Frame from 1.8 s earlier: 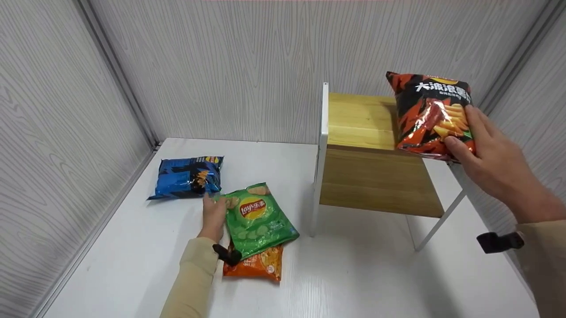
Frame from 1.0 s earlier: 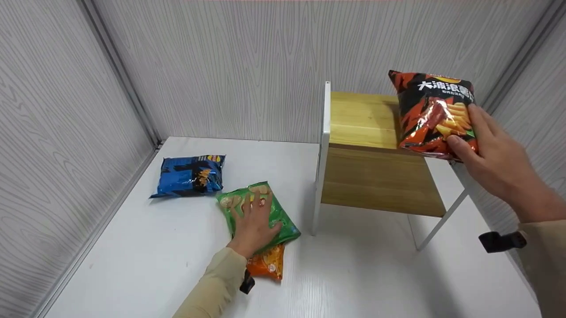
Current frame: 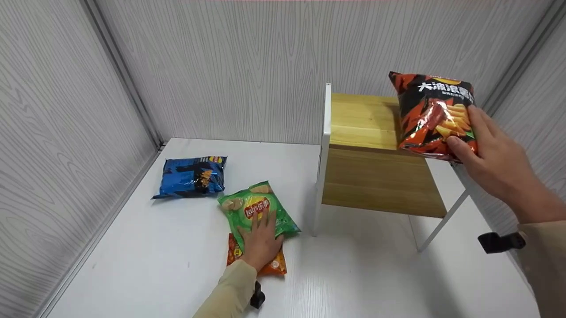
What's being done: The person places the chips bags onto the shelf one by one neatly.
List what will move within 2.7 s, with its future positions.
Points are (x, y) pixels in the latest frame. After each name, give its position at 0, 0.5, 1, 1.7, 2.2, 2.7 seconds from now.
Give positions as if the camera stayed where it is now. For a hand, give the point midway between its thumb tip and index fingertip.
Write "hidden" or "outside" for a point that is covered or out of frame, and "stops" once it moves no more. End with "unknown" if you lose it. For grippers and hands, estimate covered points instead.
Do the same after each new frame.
green Lay's chips bag: (259, 217) (257, 212) (252, 203) (248, 177) (248, 162) (252, 139)
left hand: (276, 218) (271, 211) (261, 199) (242, 179) (240, 165) (244, 142)

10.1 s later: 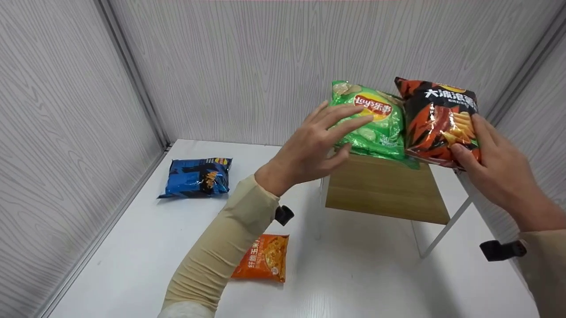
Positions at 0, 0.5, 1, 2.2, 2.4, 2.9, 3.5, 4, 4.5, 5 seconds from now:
orange corn chips bag: (261, 257) (261, 257) (261, 257) (259, 257) (260, 256) (266, 245) (268, 240) (267, 239) (269, 237) (273, 234)
left hand: (356, 127) (296, 129) (277, 167) (274, 245) (275, 247) (278, 250) (281, 243) (277, 241) (275, 239) (277, 235)

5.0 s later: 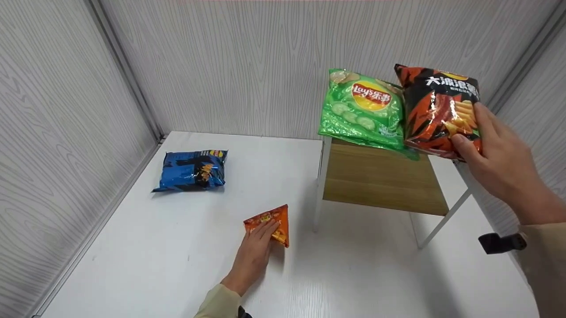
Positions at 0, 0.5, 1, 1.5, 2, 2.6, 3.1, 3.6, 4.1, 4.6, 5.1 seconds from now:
orange corn chips bag: (269, 227) (275, 220) (278, 212) (290, 214) (309, 220) (346, 221) (370, 207) (393, 190) (403, 183) (411, 186) (413, 186)
left hand: (273, 228) (277, 222) (277, 216) (287, 217) (306, 223) (343, 224) (365, 210) (393, 194) (408, 186) (417, 185) (424, 190)

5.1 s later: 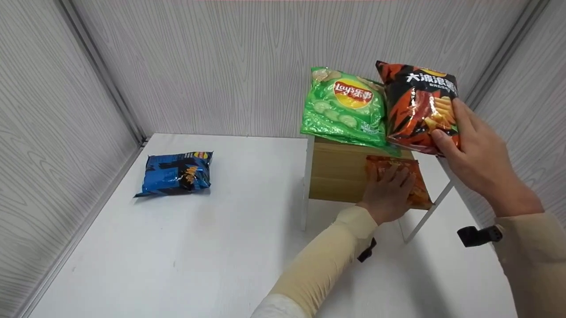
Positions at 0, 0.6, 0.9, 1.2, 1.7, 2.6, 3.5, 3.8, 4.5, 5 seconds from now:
left hand: (408, 186) (411, 183) (414, 185) (412, 188) (397, 195) (320, 199) (241, 162) (226, 161) (203, 169) (200, 168)

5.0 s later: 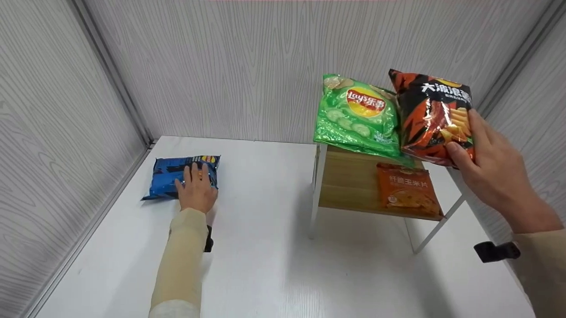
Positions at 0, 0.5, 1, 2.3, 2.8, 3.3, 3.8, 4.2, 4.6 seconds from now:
blue chips bag: (183, 178) (183, 178) (184, 177) (186, 176) (186, 176) (186, 176) (190, 174) (201, 180) (211, 186)
left hand: (207, 172) (210, 181) (210, 189) (207, 180) (206, 183) (213, 189) (219, 198) (224, 204) (232, 210)

